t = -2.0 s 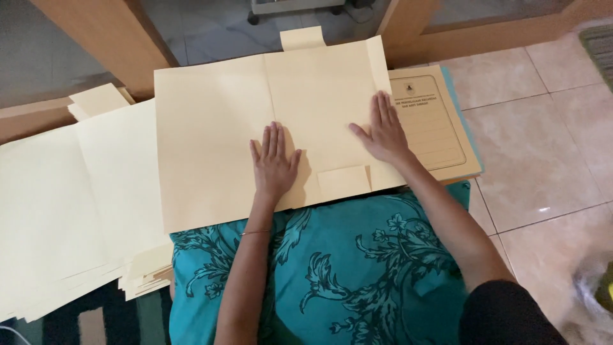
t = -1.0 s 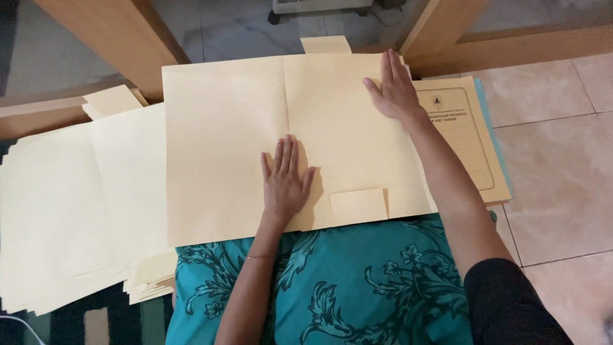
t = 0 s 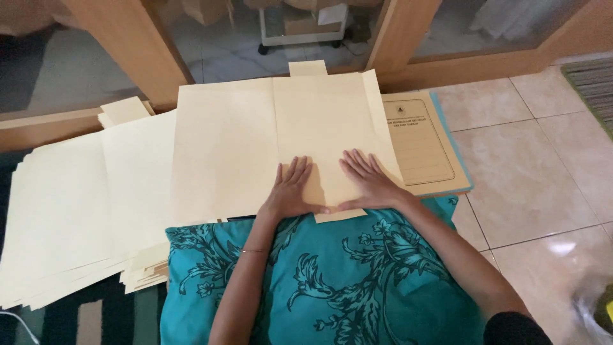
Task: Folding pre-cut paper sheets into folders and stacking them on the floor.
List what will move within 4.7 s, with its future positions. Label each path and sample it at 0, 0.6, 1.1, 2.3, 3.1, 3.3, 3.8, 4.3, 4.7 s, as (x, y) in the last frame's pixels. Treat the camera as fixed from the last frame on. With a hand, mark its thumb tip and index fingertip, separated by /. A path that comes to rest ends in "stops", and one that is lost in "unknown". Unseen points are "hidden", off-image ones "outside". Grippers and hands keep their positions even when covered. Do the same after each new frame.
cream paper folder: (279, 146) (278, 148) (275, 139) (283, 147) (283, 148) (280, 150) (158, 102) (6, 159) (98, 188)
left hand: (328, 212)/(310, 165) (329, 210)/(309, 166) (325, 186)/(303, 150) (305, 131)/(287, 113) (336, 204)/(319, 165) (336, 199)/(317, 164) (263, 157)/(216, 134) (120, 172)/(80, 181) (168, 170)/(166, 180)
right hand: (338, 208)/(341, 161) (340, 161)/(352, 133) (331, 104)/(348, 80) (343, 160)/(353, 138) (384, 134)/(389, 133) (382, 115)/(386, 114) (268, 66)/(266, 40) (151, 130)/(156, 116) (187, 160)/(192, 154)

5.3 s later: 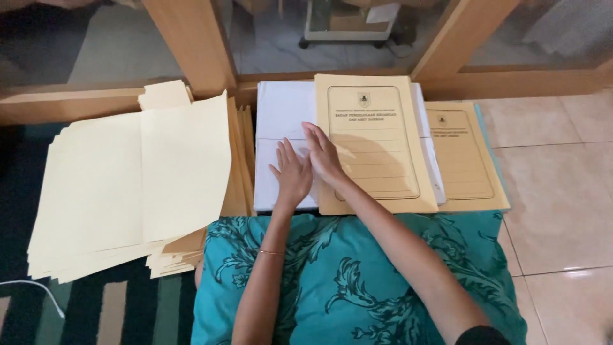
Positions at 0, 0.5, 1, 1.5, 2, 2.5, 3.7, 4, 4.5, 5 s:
cream paper folder: (372, 143) (372, 143) (374, 143) (375, 139) (364, 136) (329, 143) (322, 146) stops
left hand: (309, 154)/(287, 140) (347, 177)/(323, 155) (348, 175)/(324, 154) (348, 172)/(326, 152) (358, 148)/(335, 103) (318, 152)/(304, 128) (340, 163)/(327, 140) (341, 163)/(328, 141) (340, 163)/(329, 143) (347, 172)/(329, 147)
right hand: (305, 129)/(302, 122) (383, 142)/(420, 130) (407, 149)/(430, 147) (409, 129)/(424, 135) (397, 143)/(360, 117) (318, 183)/(309, 158) (334, 90)/(348, 71) (354, 91)/(371, 74) (388, 129)/(413, 113) (397, 196)/(415, 156)

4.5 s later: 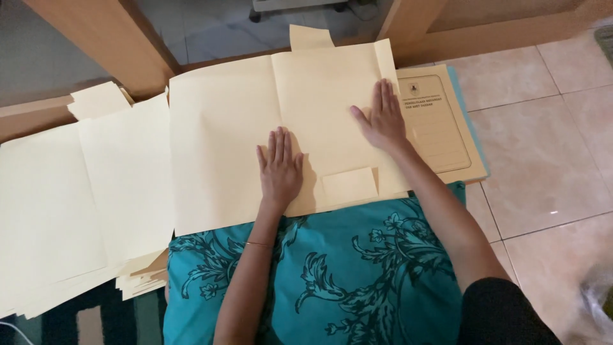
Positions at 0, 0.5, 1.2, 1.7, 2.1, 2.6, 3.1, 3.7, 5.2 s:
left hand: (302, 154)/(288, 132) (311, 163)/(289, 137) (348, 214)/(325, 154) (351, 212)/(325, 155) (326, 137)/(297, 107) (322, 80)/(287, 57) (333, 141)/(305, 116) (338, 177)/(315, 146) (317, 83)/(287, 63)
right hand: (351, 108)/(378, 86) (369, 182)/(384, 135) (355, 175)/(364, 137) (344, 91)/(368, 62) (342, 88)/(366, 58) (338, 138)/(358, 105) (335, 140)/(355, 109) (345, 163)/(355, 134) (340, 145)/(351, 113)

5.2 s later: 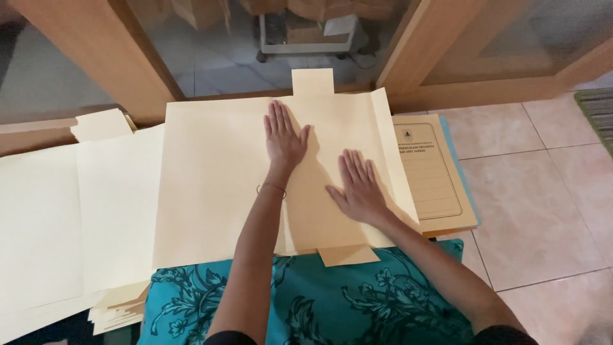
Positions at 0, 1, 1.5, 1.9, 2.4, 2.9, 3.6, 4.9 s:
cream paper folder: (282, 174) (278, 176) (234, 174) (38, 170) (19, 229) (59, 221) (67, 226) (67, 226)
cream paper folder: hidden hidden (278, 196) (278, 196) (278, 196) (278, 196) (278, 196) (311, 185)
left hand: (310, 126)/(282, 106) (339, 245)/(324, 204) (311, 222)/(290, 186) (132, 215)/(74, 193) (121, 218)/(107, 220) (156, 207)/(148, 209) (240, 201)/(221, 168) (299, 202)/(268, 176)
right hand: (329, 189)/(342, 158) (379, 174)/(400, 169) (372, 170)/(376, 141) (140, 146)/(140, 107) (136, 200)/(153, 185) (149, 220)/(161, 203) (212, 173)/(218, 159) (345, 167)/(357, 155)

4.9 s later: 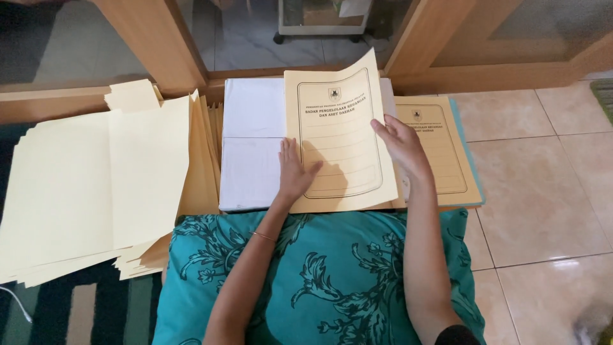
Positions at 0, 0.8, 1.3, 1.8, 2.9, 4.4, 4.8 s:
cream paper folder: (339, 139) (287, 139) stops
left hand: (323, 163)/(295, 140) (206, 161)/(174, 123) (249, 143)/(224, 125) (311, 162)/(296, 141) stops
right hand: (371, 123)/(379, 117) (271, 189)/(262, 163) (306, 154)/(312, 136) (303, 118)/(315, 97) (329, 96)/(348, 82) (355, 110)/(374, 88) (357, 99)/(374, 80)

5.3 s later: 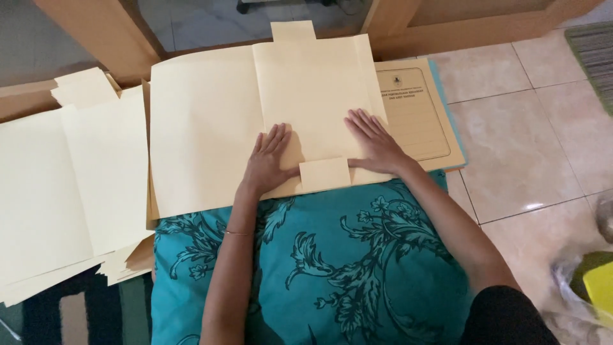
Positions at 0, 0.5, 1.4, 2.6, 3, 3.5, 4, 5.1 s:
cream paper folder: (263, 121) (267, 117) (267, 118) (269, 118) (266, 114) (265, 115) (267, 113) (22, 186)
left hand: (303, 171)/(290, 133) (325, 186)/(304, 136) (312, 172)/(288, 136) (303, 70)/(278, 49) (299, 116)/(276, 94) (288, 134)/(263, 116) (279, 134)/(249, 118) (143, 167)/(114, 173)
right hand: (346, 164)/(344, 121) (324, 184)/(332, 135) (332, 155)/(342, 119) (318, 112)/(325, 86) (341, 88)/(363, 70) (370, 107)/(376, 98) (376, 102)/(382, 95) (135, 148)/(151, 144)

